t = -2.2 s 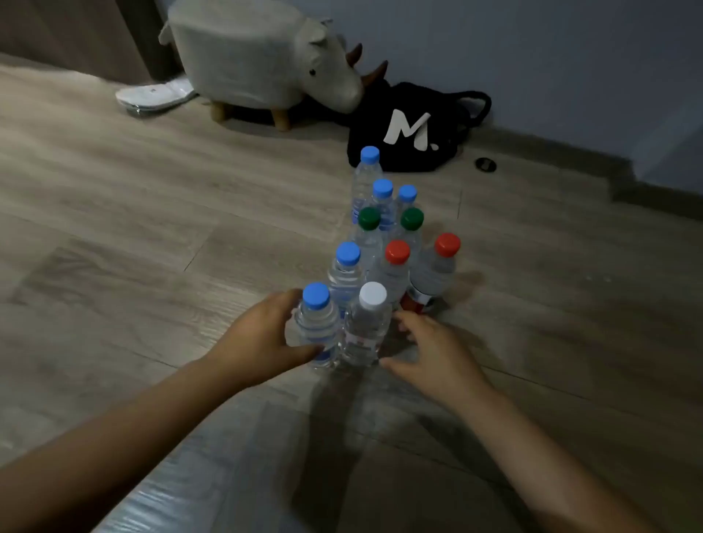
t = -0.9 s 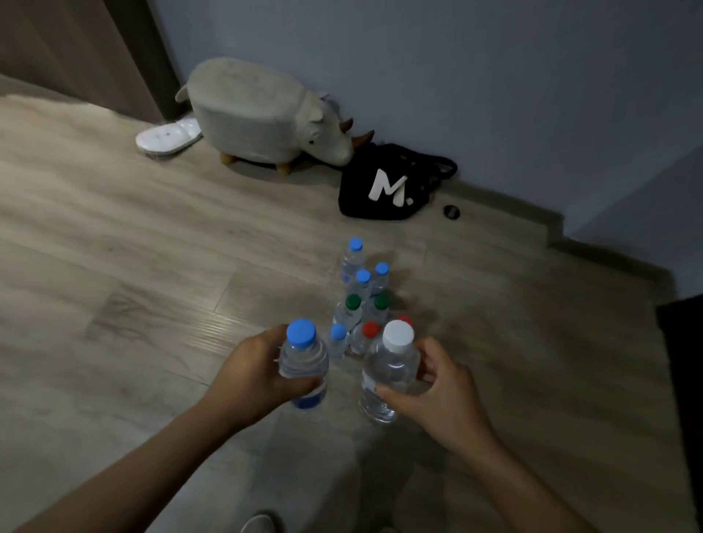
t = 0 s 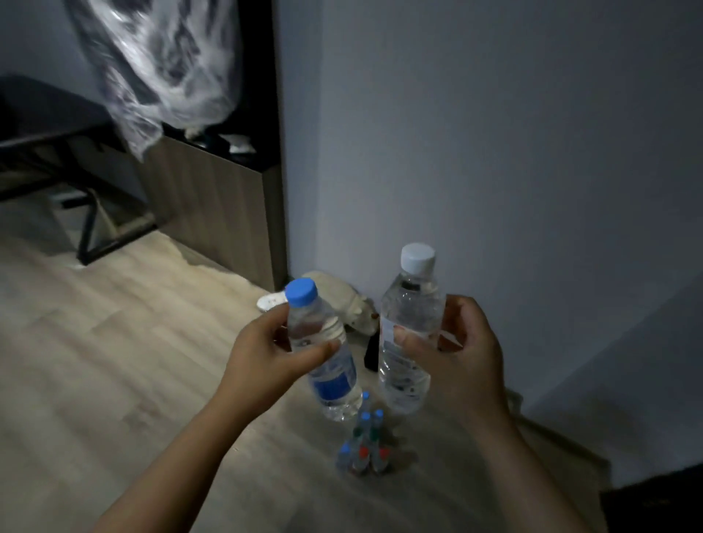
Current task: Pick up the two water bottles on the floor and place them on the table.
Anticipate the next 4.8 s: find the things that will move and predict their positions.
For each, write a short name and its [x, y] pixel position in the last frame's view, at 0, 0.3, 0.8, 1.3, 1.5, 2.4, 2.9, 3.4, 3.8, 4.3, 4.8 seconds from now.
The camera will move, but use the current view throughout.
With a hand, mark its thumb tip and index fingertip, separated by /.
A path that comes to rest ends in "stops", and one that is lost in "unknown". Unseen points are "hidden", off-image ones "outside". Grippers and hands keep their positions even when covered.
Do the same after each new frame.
blue-capped water bottle: [324, 352] [197, 334] outside outside outside outside outside outside outside outside outside
white-capped water bottle: [410, 330] [320, 287] outside outside outside outside outside outside outside outside outside
left hand: [332, 349]/[323, 325] [228, 309]/[218, 268] outside outside outside outside outside outside outside outside outside
right hand: [394, 336]/[423, 310] [310, 292]/[342, 253] outside outside outside outside outside outside outside outside outside

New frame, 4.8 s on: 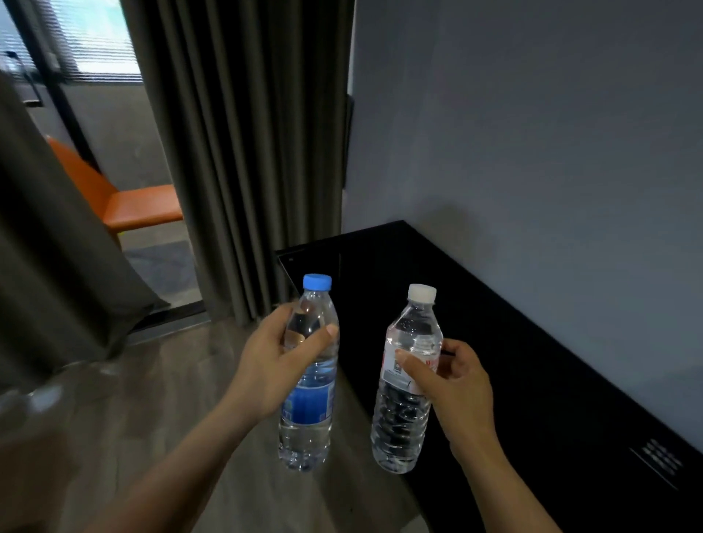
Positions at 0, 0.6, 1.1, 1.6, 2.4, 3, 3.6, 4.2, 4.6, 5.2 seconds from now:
blue-capped water bottle: [309, 374] [322, 275] [343, 273] [343, 282] [345, 297] [347, 287] [358, 283] [358, 283] hidden hidden
white-capped water bottle: [408, 380] [385, 295] [383, 299] [367, 301] [369, 305] [371, 302] [372, 303] [372, 303] hidden hidden
left hand: [332, 327]/[324, 317] [339, 250]/[333, 249] [364, 261]/[357, 259] [366, 273]/[363, 272] [371, 286]/[361, 286] [357, 280]/[357, 275] [385, 303]/[405, 302] [383, 462]/[419, 478] outside unknown
right hand: [400, 360]/[423, 343] [385, 284]/[399, 283] [392, 291]/[399, 298] [378, 297]/[381, 303] [381, 298]/[379, 309] [377, 303]/[384, 309] [392, 326]/[422, 331] [363, 519]/outside outside unknown

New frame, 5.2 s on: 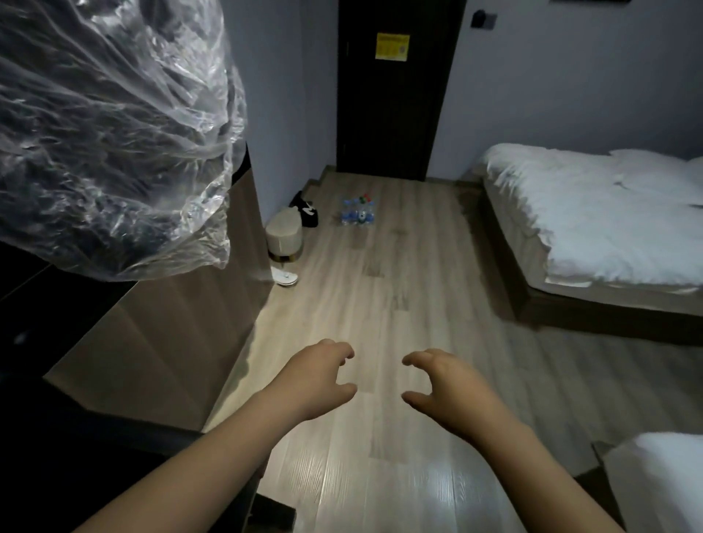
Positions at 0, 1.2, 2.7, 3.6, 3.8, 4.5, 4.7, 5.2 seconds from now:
left hand: [358, 377]/[357, 346] [396, 177]/[392, 172] [376, 124]/[373, 125] [363, 151]/[359, 151] [359, 168]/[355, 167] [353, 209]/[349, 207] [350, 214]/[344, 208] [351, 208]/[347, 205]
right hand: [401, 388]/[398, 352] [417, 178]/[416, 171] [392, 124]/[391, 123] [381, 150]/[380, 149] [378, 168]/[376, 166] [374, 207]/[375, 203] [374, 211]/[376, 205] [370, 214]/[370, 207]

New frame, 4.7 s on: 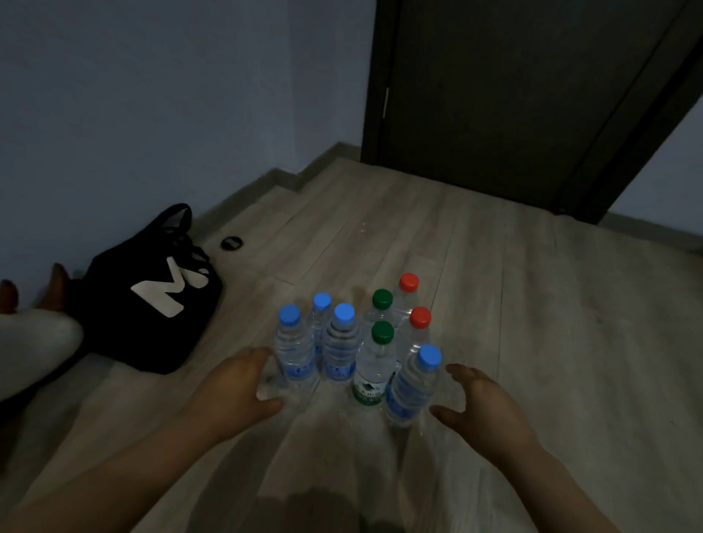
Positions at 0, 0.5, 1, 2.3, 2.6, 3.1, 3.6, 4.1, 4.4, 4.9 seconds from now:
left hand: [288, 400]/[274, 346] [310, 349]/[298, 328] [319, 363]/[307, 341] unknown
right hand: [429, 404]/[446, 357] [404, 399]/[414, 356] [406, 405]/[412, 365] unknown

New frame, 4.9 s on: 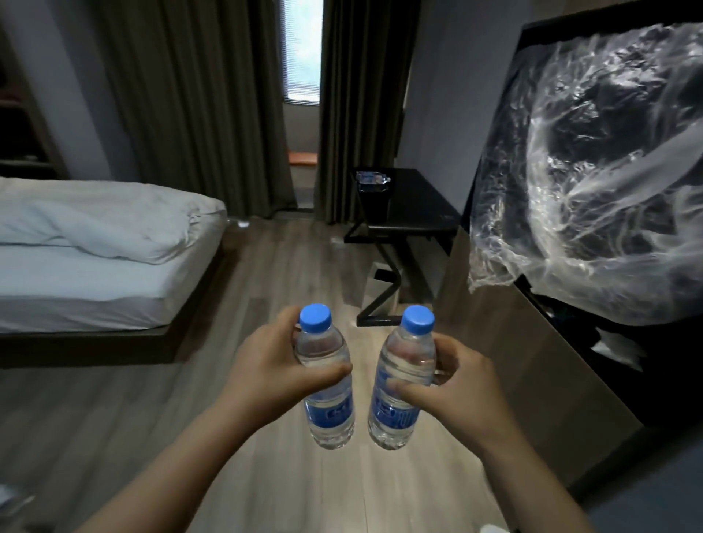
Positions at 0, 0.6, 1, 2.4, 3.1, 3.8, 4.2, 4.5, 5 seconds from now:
blue-capped water bottle: [324, 377] [284, 297] [312, 242] [326, 161] [325, 149] [352, 149] [360, 149] [366, 154] [377, 165]
blue-capped water bottle: [402, 378] [336, 291] [351, 228] [347, 157] [342, 148] [364, 148] [368, 151] [372, 157] [382, 171]
left hand: [349, 369]/[326, 332] [300, 274]/[289, 261] [326, 221]/[316, 216] [334, 150]/[329, 149] [332, 141]/[328, 142] [359, 143]/[357, 144] [367, 146]/[366, 146] [373, 152]/[374, 152] [385, 163]/[384, 164]
right hand: [392, 393]/[400, 341] [331, 292]/[342, 269] [347, 226]/[355, 214] [344, 158]/[349, 154] [341, 149]/[345, 147] [364, 147]/[368, 148] [369, 151]/[374, 151] [373, 155]/[379, 158] [384, 168]/[388, 171]

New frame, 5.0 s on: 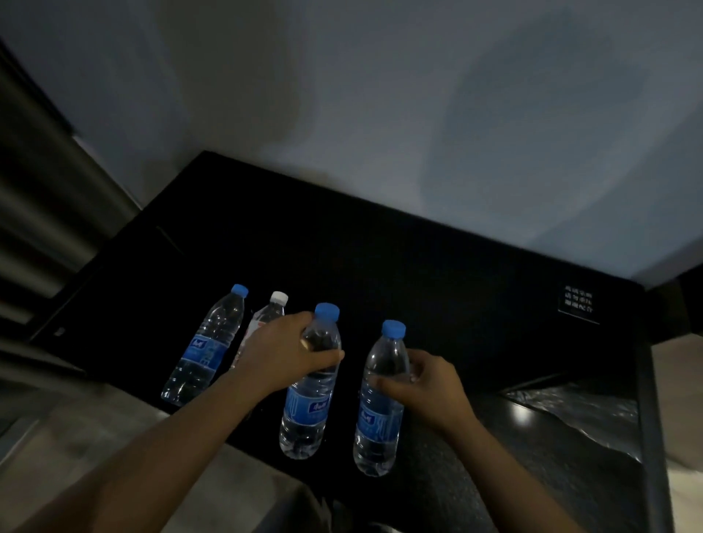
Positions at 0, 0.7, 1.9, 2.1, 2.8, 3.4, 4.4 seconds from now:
blue-capped water bottle: [311, 382] [306, 354] [297, 349] [297, 349] [297, 349] hidden hidden
blue-capped water bottle: [382, 399] [359, 376] [371, 382] [371, 382] [371, 382] [371, 382] hidden
left hand: [345, 353]/[320, 342] [339, 324]/[327, 313] [328, 330]/[329, 301] [337, 350]/[344, 321] [465, 523]/[488, 473] outside unknown
right hand: [374, 382]/[383, 365] [350, 344]/[368, 341] [367, 359]/[393, 347] [377, 381]/[403, 362] outside outside unknown

